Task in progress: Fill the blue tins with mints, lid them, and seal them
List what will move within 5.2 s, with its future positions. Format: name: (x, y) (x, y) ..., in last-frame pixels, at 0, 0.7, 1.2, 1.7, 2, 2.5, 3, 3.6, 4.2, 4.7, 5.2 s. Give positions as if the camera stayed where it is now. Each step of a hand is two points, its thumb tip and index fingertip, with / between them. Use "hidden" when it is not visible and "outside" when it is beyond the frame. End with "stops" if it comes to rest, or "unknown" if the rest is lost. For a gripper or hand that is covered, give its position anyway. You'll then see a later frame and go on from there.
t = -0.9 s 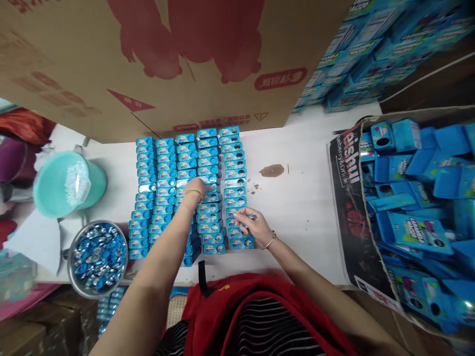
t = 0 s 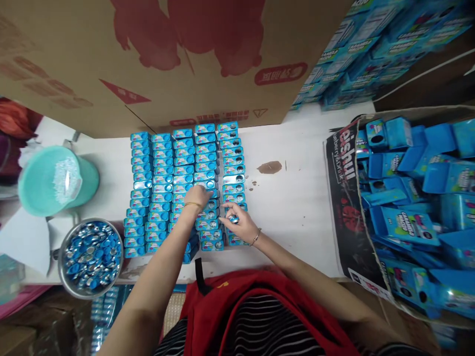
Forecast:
handful of round blue lids: (233, 219) (228, 224) (228, 223) (229, 222) (229, 222) (230, 229) (231, 236) (242, 258) (250, 289) (249, 274) (246, 258)
left hand: (213, 193)/(205, 196) (231, 227)/(229, 230) (209, 209)/(207, 200) (212, 202)/(188, 183) (222, 217)/(225, 211) (231, 244)/(226, 242) (214, 226)/(216, 225) (214, 212)/(207, 213) (205, 254)/(205, 240) (207, 249)/(207, 247) (214, 222)/(208, 221)
right hand: (222, 218)/(221, 207) (223, 225)/(220, 202) (221, 220)/(216, 204) (220, 219)/(212, 204) (222, 230)/(221, 200) (223, 247)/(219, 216) (222, 241)/(220, 222) (228, 242)/(228, 245) (237, 273)/(235, 274) (239, 258)/(234, 263) (240, 239)/(232, 247)

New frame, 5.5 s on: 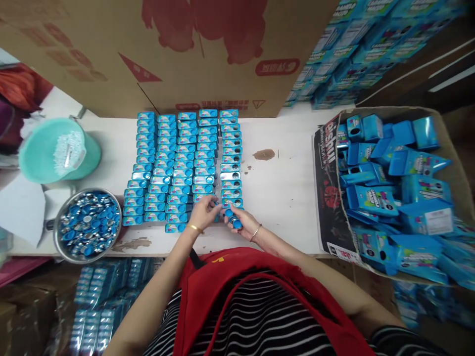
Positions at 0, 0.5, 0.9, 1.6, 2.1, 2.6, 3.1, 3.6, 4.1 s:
handful of round blue lids: (234, 220) (236, 228) (238, 224) (232, 230) (235, 228) (234, 229) (232, 224) (230, 220) (255, 218)
left hand: (220, 207)/(218, 203) (212, 206)/(209, 208) (220, 208)/(215, 211) (225, 228)/(230, 225) (211, 218)/(210, 225) (218, 217)/(209, 224) (216, 217)/(207, 226) (223, 215)/(219, 220) (240, 212)/(240, 211)
right hand: (228, 203)/(223, 213) (233, 220)/(226, 220) (232, 209)/(231, 214) (227, 221)/(227, 222) (232, 223)/(232, 223) (231, 225)/(234, 227) (217, 229)/(213, 218) (226, 211)/(226, 217) (255, 209)/(252, 214)

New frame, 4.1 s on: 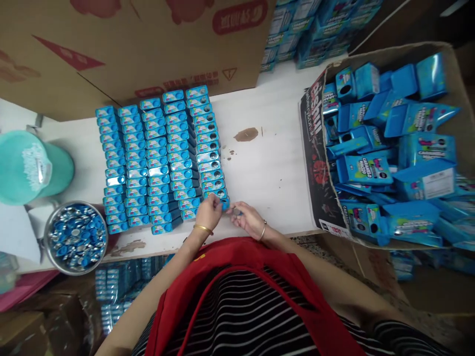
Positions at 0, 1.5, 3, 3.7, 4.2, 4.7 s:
handful of round blue lids: (236, 212) (233, 199) (93, 255) hidden hidden hidden
left hand: (222, 206)/(222, 206) (221, 192)/(213, 196) (90, 253)/(72, 254) (75, 249)/(67, 245) (63, 254)/(64, 249) (86, 246)/(93, 238)
right hand: (234, 203)/(233, 207) (229, 197)/(230, 197) (95, 249)/(90, 230) (73, 240)/(78, 240) unknown

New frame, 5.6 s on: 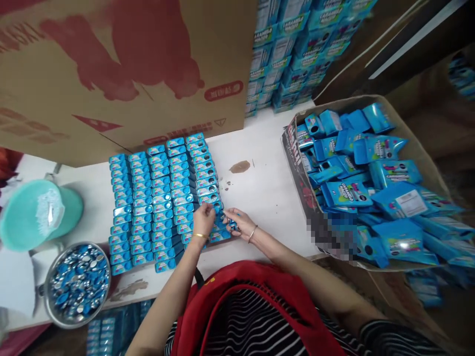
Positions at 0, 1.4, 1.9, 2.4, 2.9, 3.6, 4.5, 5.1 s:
handful of round blue lids: (232, 224) (236, 212) (233, 209) (230, 206) (229, 198) (227, 200) (227, 192) (224, 182)
left hand: (214, 210)/(214, 209) (217, 200)/(214, 197) (215, 195)/(197, 178) (228, 204)/(227, 202) (211, 188)/(208, 190) (227, 195)/(224, 196) unknown
right hand: (224, 211)/(227, 214) (231, 203)/(232, 204) (223, 207)/(216, 195) (223, 209)/(219, 196) (218, 197)/(221, 198) (224, 180)/(222, 192) (226, 180)/(224, 187) (224, 168)/(221, 178)

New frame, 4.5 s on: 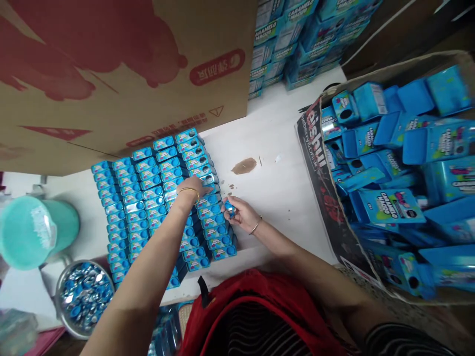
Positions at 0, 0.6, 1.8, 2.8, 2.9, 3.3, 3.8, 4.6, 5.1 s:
handful of round blue lids: (230, 210) (226, 198) (224, 189) (217, 184) (218, 183) (220, 182) (214, 180) hidden hidden
right hand: (227, 195)/(225, 201) (224, 181)/(222, 191) (221, 172)/(215, 185) (217, 174)/(213, 175) (217, 172)/(214, 175) (217, 162)/(217, 178) (210, 166)/(211, 167) (206, 165)/(207, 141) (209, 159)/(215, 147)

